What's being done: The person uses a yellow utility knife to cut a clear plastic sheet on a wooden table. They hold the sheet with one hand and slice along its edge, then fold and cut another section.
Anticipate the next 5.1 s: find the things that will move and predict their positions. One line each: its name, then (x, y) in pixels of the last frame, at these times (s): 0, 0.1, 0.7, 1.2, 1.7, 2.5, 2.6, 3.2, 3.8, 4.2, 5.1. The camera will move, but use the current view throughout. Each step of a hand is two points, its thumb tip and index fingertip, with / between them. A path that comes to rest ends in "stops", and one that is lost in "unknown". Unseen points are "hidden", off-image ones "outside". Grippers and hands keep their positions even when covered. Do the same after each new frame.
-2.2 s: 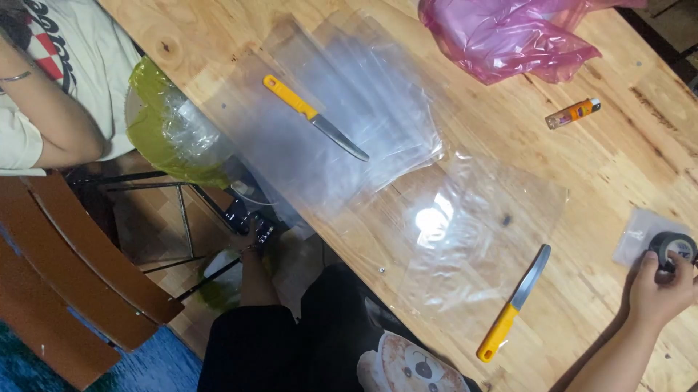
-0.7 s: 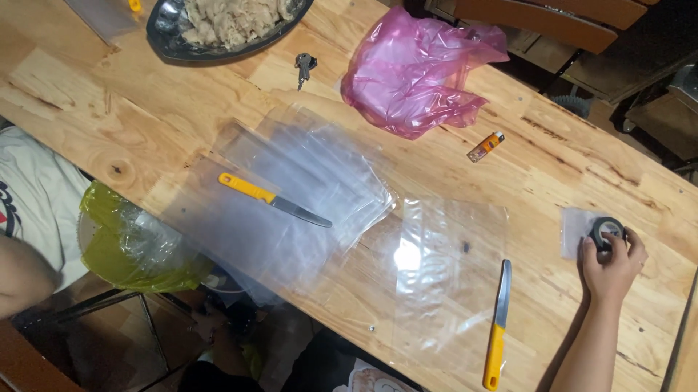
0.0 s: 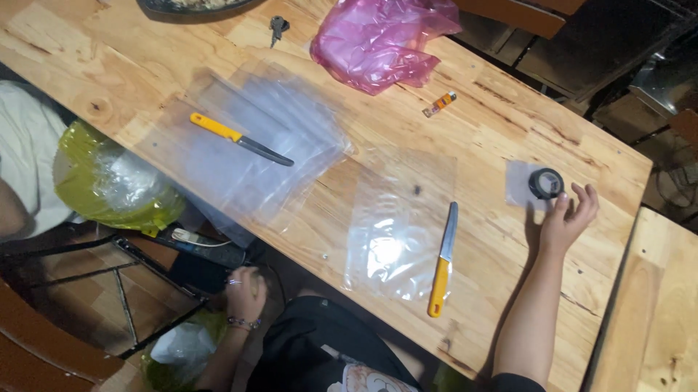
yellow-handled knife: (444, 259) (444, 259) (444, 259) (444, 259) (450, 266) (484, 263) (483, 262) (485, 231) (490, 236) (489, 240) (490, 234)
clear plastic sheet: (401, 223) (401, 223) (401, 223) (401, 223) (403, 225) (408, 219) (410, 218) (413, 207) (408, 186) stops
orange lighter: (440, 105) (440, 105) (440, 105) (440, 105) (440, 105) (440, 105) (440, 105) (440, 105) (440, 105) (444, 107) (488, 113)
left hand: (260, 279)/(256, 268) (296, 306)/(300, 294) (288, 293)/(279, 313) (298, 303)/(292, 296) (407, 300)/(412, 272) (405, 278)/(411, 270) (411, 277)/(416, 272) (428, 279)/(444, 242) (431, 248)/(432, 248) (435, 246)/(435, 244) (435, 242)/(426, 244)
right hand: (565, 196)/(572, 188) (570, 201)/(573, 193) (588, 209)/(572, 201) (531, 218)/(525, 213) (440, 305)/(459, 280) (476, 299)/(489, 271) (474, 295)/(489, 264) (481, 258)/(490, 234) (482, 259)/(493, 240) (451, 137)/(443, 118) (474, 260)/(496, 242)

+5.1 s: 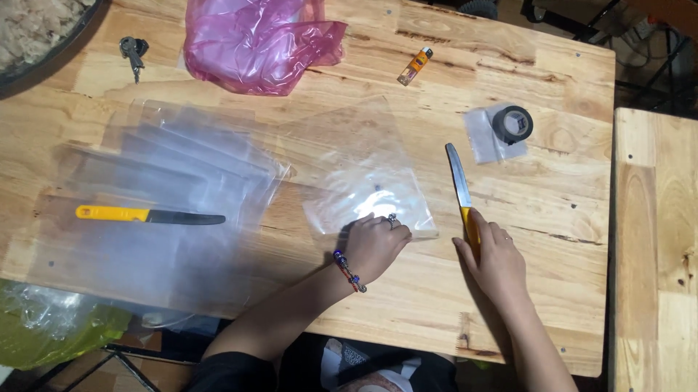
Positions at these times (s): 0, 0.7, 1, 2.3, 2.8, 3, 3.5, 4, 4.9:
yellow-handled knife: (465, 206) (495, 300) (470, 318) (437, 262) (453, 261) (469, 263) (447, 247) (439, 240) (434, 228)
clear plastic sheet: (358, 174) (359, 175) (363, 176) (365, 188) (365, 189) (367, 192) (386, 208) (378, 221) (381, 225)
left hand: (411, 235)/(401, 240) (399, 237)/(398, 243) (405, 236)/(395, 240) (417, 251)/(417, 234) (410, 241)/(420, 220) (407, 232)/(424, 219) (404, 222)/(423, 210) (413, 263)/(420, 231) (421, 235)/(425, 177)
right hand: (457, 241)/(474, 212) (501, 340)/(506, 307) (487, 356)/(480, 325) (444, 294)/(444, 259) (455, 293)/(459, 263) (469, 296)/(475, 267) (456, 279)/(454, 251) (447, 272)/(445, 243) (440, 249)/(436, 228)

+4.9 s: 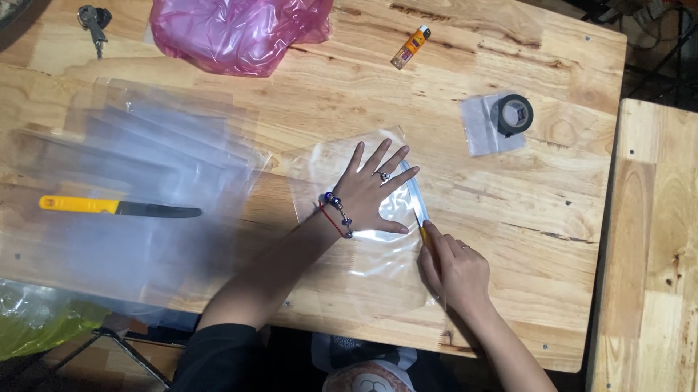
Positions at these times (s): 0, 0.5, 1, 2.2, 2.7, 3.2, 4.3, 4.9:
yellow-handled knife: (422, 225) (425, 226) (426, 233) (414, 221) (417, 228) (407, 215) (404, 202) (403, 191)
right hand: (427, 247)/(424, 225) (431, 249)/(429, 228) (431, 254)/(429, 235) (424, 240)/(419, 219) (424, 249)/(422, 229) (415, 234)/(411, 213) (412, 221)/(409, 201) (409, 211)/(408, 188)

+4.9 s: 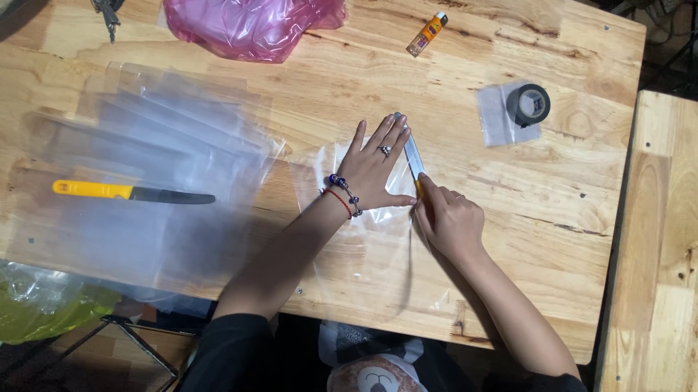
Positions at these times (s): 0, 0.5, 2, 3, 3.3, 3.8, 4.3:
yellow-handled knife: (419, 180) (449, 176) (471, 216) (466, 205) (469, 211) (485, 301) (462, 327)
clear plastic sheet: (373, 224) (373, 227) (371, 212) (367, 195) (360, 187) (356, 188) (355, 205)
left hand: (416, 202)/(408, 129) (426, 194)/(411, 123) (328, 175)/(317, 180) (383, 246)/(379, 190) (408, 290)/(414, 244) (402, 284)/(406, 266) (396, 280)/(400, 277)
right hand: (423, 201)/(422, 178) (447, 199)/(452, 175) (374, 322)/(386, 253) (456, 211)/(469, 190) (461, 232)/(475, 204) (482, 322)/(482, 297) (461, 336)/(459, 315)

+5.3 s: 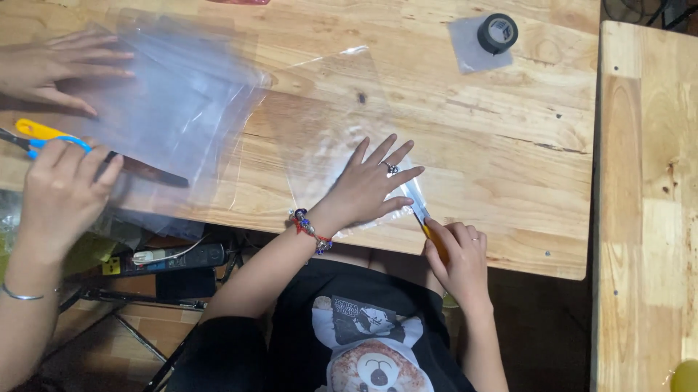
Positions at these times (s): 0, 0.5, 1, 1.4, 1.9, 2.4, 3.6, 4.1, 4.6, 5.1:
yellow-handled knife: (424, 223) (425, 220) (431, 220) (433, 226) (462, 231) (465, 239) (424, 219) (429, 211) (431, 214) (487, 219)
clear plastic sheet: (338, 147) (341, 144) (342, 144) (342, 142) (342, 143) (344, 145) (350, 158) stops
left hand: (413, 202)/(418, 172) (417, 222)/(421, 174) (414, 207)/(422, 174) (413, 207)/(421, 173) (411, 207)/(419, 170) (411, 205)/(419, 170) (408, 195)/(410, 147) (409, 203)/(410, 148) (408, 203)/(411, 147) (406, 197)/(409, 147)
right hand: (430, 241)/(427, 222) (426, 237)/(426, 221) (431, 237)/(431, 221) (434, 243)/(434, 228) (463, 250)/(466, 234) (466, 257)/(467, 239) (425, 236)/(428, 219) (427, 228)/(435, 218) (430, 230)/(437, 222) (484, 237)/(495, 229)

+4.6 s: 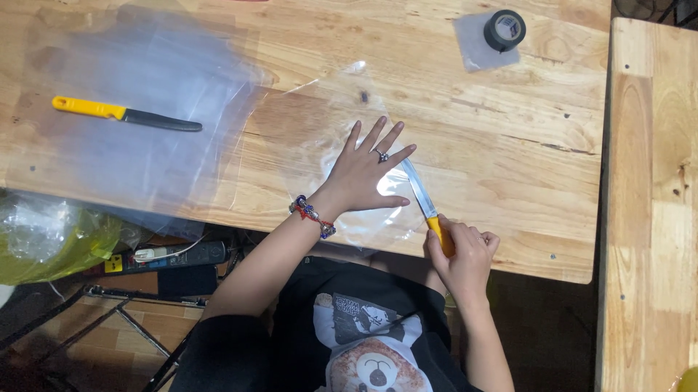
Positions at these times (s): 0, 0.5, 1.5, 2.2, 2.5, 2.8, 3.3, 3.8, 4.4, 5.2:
yellow-handled knife: (432, 218) (490, 223) (449, 210) (412, 198) (412, 193) (413, 194) (417, 199) (469, 197) (442, 199) (409, 176)
left hand: (410, 206)/(412, 149) (407, 200)/(411, 149) (411, 199)/(409, 143) (404, 182)/(399, 124) (401, 183)/(400, 123) (400, 183)/(399, 123) (402, 183)/(399, 123) (400, 182)/(397, 124) (394, 171)/(394, 122) (392, 150)/(392, 99)
right hand: (432, 233)/(438, 225) (487, 240)/(498, 232) (449, 222)/(454, 207) (412, 214)/(419, 199) (413, 207)/(421, 194) (414, 208)/(420, 195) (417, 213)/(425, 202) (466, 213)/(477, 201) (442, 215)/(447, 198) (413, 188)/(415, 176)

